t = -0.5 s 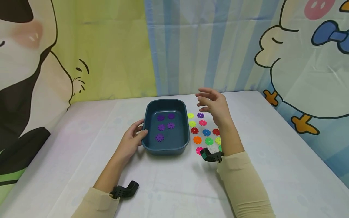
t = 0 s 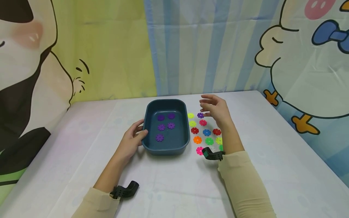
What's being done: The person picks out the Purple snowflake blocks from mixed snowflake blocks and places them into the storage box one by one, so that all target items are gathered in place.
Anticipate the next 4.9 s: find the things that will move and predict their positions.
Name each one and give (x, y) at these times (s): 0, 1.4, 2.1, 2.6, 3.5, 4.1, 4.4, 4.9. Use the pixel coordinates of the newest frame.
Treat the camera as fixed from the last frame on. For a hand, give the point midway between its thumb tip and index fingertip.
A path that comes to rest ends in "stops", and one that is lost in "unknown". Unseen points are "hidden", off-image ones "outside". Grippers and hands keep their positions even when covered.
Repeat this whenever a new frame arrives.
purple snowflake block: (201, 116) (200, 115) (202, 116) (201, 117) (201, 116) (199, 113) (197, 104) (197, 99)
right hand: (200, 99) (198, 112) (201, 115) (201, 116) (201, 116) (200, 110) (199, 102) (199, 97)

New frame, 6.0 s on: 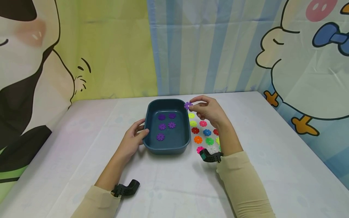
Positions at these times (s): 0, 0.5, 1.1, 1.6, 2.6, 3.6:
purple snowflake block: (188, 106) (181, 110) (174, 119) (172, 126) (171, 134) (172, 136)
right hand: (188, 104) (181, 110) (175, 119) (171, 125) (170, 131) (167, 121)

